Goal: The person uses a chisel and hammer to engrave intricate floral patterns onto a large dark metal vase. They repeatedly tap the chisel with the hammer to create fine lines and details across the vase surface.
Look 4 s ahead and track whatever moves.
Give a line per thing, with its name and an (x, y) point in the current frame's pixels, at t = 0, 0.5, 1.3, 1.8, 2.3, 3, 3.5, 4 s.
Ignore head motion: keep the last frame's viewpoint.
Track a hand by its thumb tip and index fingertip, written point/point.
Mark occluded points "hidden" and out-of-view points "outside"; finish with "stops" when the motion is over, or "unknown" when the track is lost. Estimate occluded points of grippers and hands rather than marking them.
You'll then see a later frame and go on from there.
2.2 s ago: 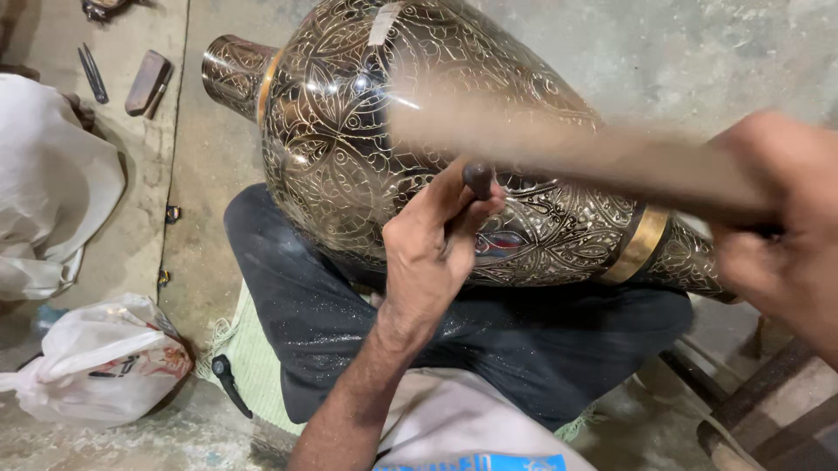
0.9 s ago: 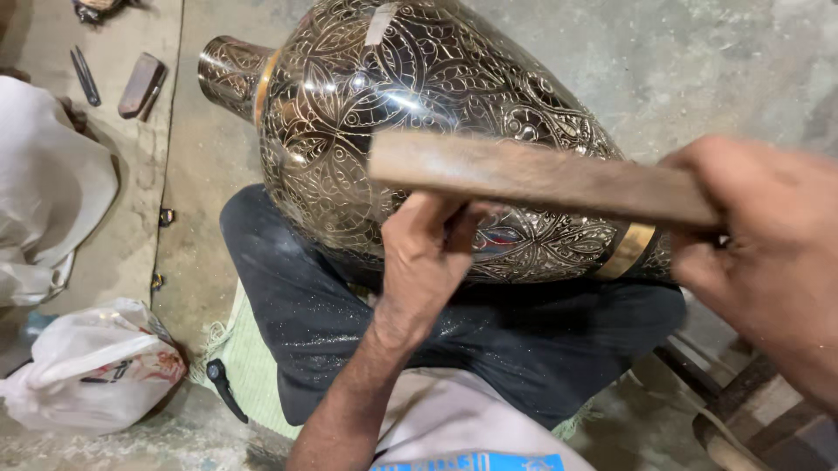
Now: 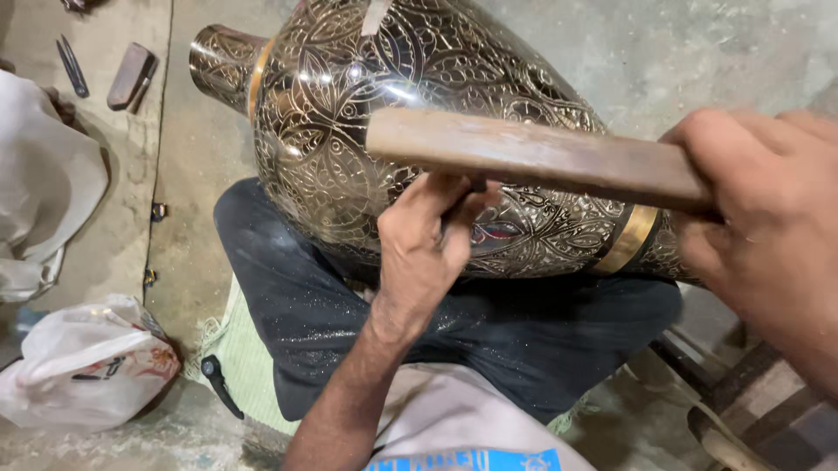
wooden mallet stick: (550, 158) (533, 163) (542, 140) (528, 158) (505, 104) (663, 233) (666, 206) (665, 195)
dark metal chisel: (461, 199) (453, 210) (459, 189) (455, 206) (456, 197) (549, 183) (557, 190) (553, 191)
left hand: (482, 191)/(478, 161) (486, 196)/(481, 160) (484, 194)/(475, 172) (469, 196)/(473, 170) (484, 203)/(474, 181) (537, 204)/(564, 156) stops
right hand: (688, 184)/(645, 149) (649, 205)/(658, 158) (665, 220)/(667, 158) (677, 211)/(676, 159) (659, 193)/(686, 153) (670, 311)/(702, 269) (702, 288)/(736, 260) (733, 265)/(758, 234)

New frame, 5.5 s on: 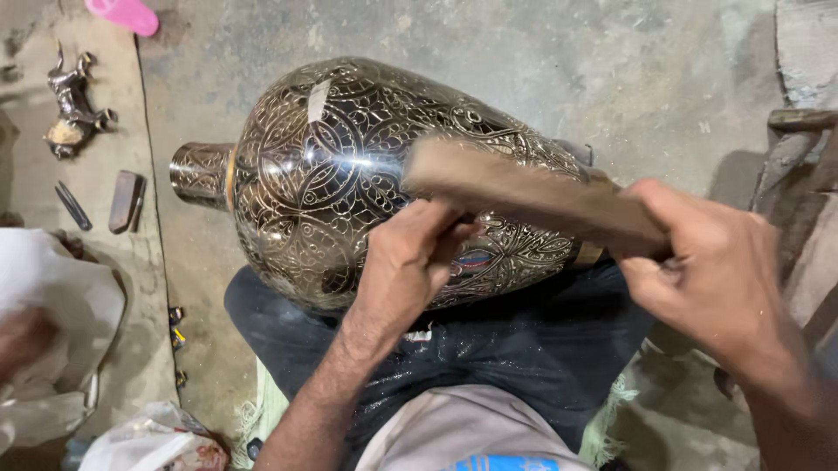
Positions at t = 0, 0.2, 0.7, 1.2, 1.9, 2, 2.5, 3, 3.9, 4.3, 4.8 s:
wooden mallet stick: (543, 199) (543, 179) (589, 151) (681, 100) (674, 101) (516, 185) (515, 177) (554, 117) (479, 177) (584, 106) (464, 150)
dark metal chisel: (461, 220) (460, 211) (465, 204) (460, 203) (460, 202) (452, 216) (443, 213) (445, 205) (429, 221) (430, 205) (426, 207)
left hand: (461, 226)/(474, 188) (462, 223)/(463, 194) (462, 222)/(466, 188) (457, 225)/(462, 181) (454, 225)/(457, 184) (451, 225)/(460, 183) (448, 222)/(442, 175) (443, 225)/(445, 177) (442, 221)/(433, 180) (424, 226)/(431, 180) (437, 224)/(426, 185)
right hand: (632, 233)/(627, 207) (641, 233)/(636, 184) (614, 216)/(622, 199) (631, 220)/(636, 177) (635, 216)/(633, 180) (628, 222)/(620, 183) (629, 213)/(617, 180) (604, 197)/(615, 181) (611, 211)/(597, 166) (588, 204)/(594, 170) (592, 207)/(598, 178)

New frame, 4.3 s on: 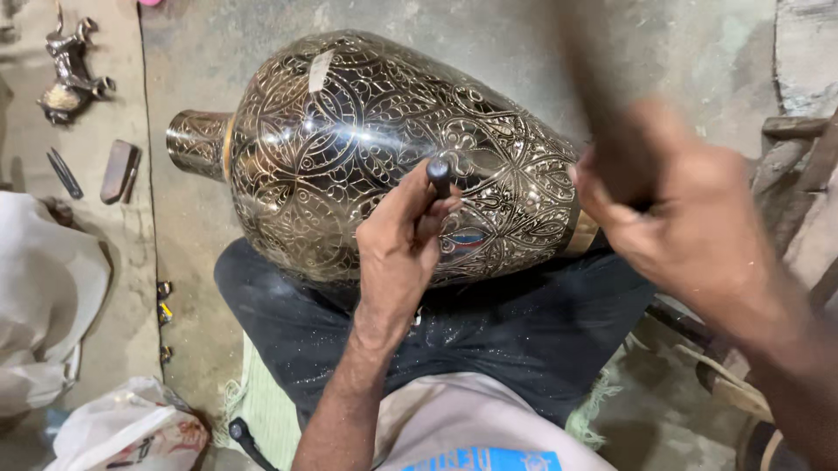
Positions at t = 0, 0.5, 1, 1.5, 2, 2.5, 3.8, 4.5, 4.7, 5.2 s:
wooden mallet stick: (596, 92) (474, 133) (475, 116) (550, 78) (503, 74) (489, 76) (647, 270) (664, 243) (715, 219) (704, 213)
dark metal chisel: (436, 187) (433, 189) (424, 194) (421, 186) (425, 191) (420, 186) (536, 176) (534, 186) (532, 184) (532, 195)
left hand: (429, 209)/(439, 161) (442, 207)/(434, 167) (444, 201)/(432, 169) (425, 205)/(426, 169) (438, 201)/(434, 173) (429, 199)/(426, 161) (528, 198)/(554, 164) (517, 205)/(543, 175) (519, 206)/(547, 169) (515, 211)/(535, 187)
right hand: (595, 190)/(602, 156) (598, 194)/(605, 163) (603, 185)/(610, 159) (595, 191)/(601, 140) (603, 185)/(603, 142) (600, 166)/(611, 136) (590, 317)/(604, 316) (629, 319)/(657, 283) (638, 296)/(671, 273) (626, 277)/(656, 253)

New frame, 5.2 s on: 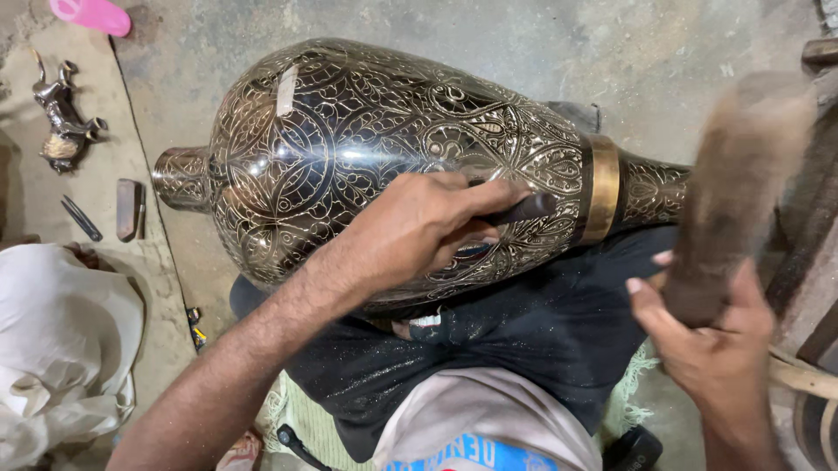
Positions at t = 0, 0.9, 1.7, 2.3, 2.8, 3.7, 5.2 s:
wooden mallet stick: (733, 203) (625, 233) (641, 227) (757, 202) (765, 215) (688, 223) (671, 186)
dark metal chisel: (516, 211) (516, 206) (512, 212) (514, 205) (509, 205) (504, 204) (493, 196)
left hand: (499, 232)/(519, 200) (498, 233)/(520, 196) (497, 234)/(515, 200) (495, 237)/(517, 194) (497, 231)/(514, 190) (495, 227)/(509, 185) (480, 219)/(496, 170)
right hand: (641, 286)/(675, 254) (615, 296)/(638, 260) (622, 288)/(650, 259) (637, 272)/(666, 247) (642, 267)/(670, 247) (643, 269)/(667, 254) (650, 266)/(673, 243)

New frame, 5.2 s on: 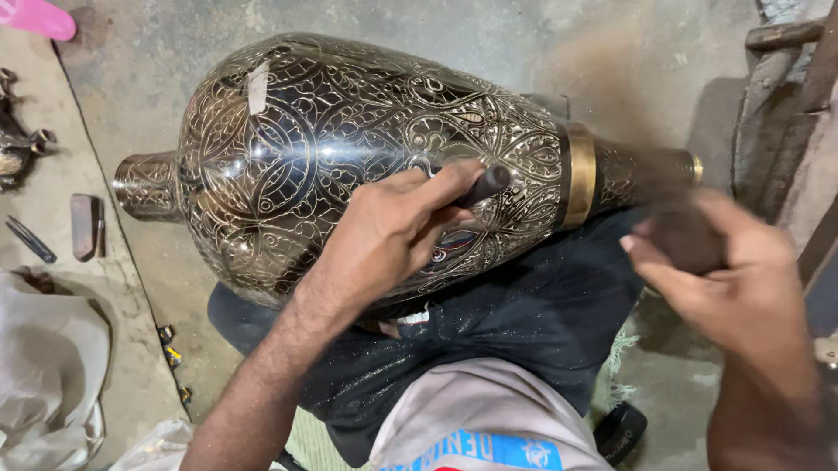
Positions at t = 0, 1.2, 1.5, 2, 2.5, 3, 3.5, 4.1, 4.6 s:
wooden mallet stick: (648, 170) (584, 175) (680, 181) (666, 244) (733, 112) (578, 141) (715, 264) (672, 308) (681, 315)
dark metal chisel: (479, 188) (451, 181) (340, 79) (529, 178) (443, 188) (446, 188) (529, 191) (532, 249) (531, 250)
left hand: (467, 212)/(481, 162) (446, 207)/(449, 158) (384, 131)/(360, 64) (500, 200)/(540, 159) (443, 214)/(442, 158) (444, 220)/(438, 167) (508, 212)/(563, 178) (493, 242)/(541, 238) (501, 237)/(542, 238)
right hand: (633, 249)/(652, 225) (637, 262)/(643, 215) (617, 250)/(641, 242) (579, 312)/(593, 299) (676, 267)/(698, 230) (675, 223)/(665, 203) (619, 284)/(640, 252) (538, 311)/(557, 314) (530, 300)/(546, 303)

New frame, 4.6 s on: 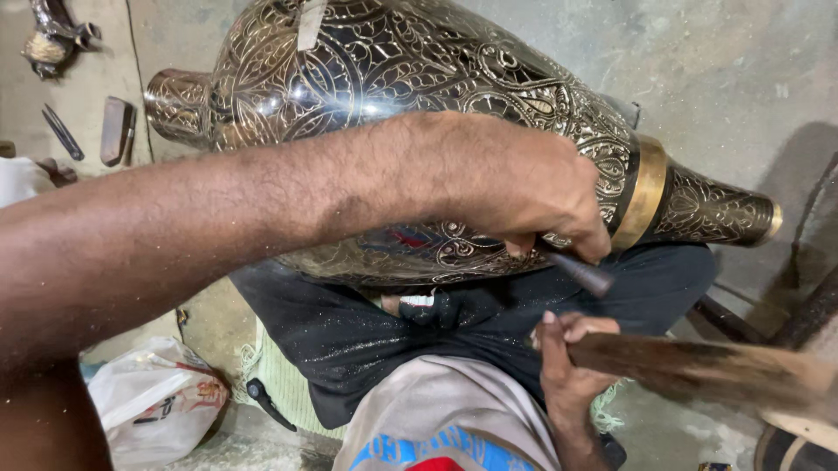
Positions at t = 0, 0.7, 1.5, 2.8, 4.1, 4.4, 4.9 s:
wooden mallet stick: (707, 370) (632, 301) (667, 257) (666, 245) (747, 247) (634, 189) (789, 134)
dark metal chisel: (574, 267) (569, 269) (566, 224) (555, 228) (531, 187) (535, 187) (391, 158)
left hand: (545, 245)/(588, 256) (523, 259)/(570, 255) (522, 229)/(595, 205) (508, 239)/(560, 208) (490, 206)/(536, 157) (491, 200)/(533, 167) (419, 171)/(393, 119)
right hand: (546, 314)/(562, 321) (540, 306)/(559, 317) (571, 301)/(595, 300) (584, 291)/(599, 303) (610, 269)/(635, 270) (603, 268)/(628, 257) (698, 256)/(745, 221)

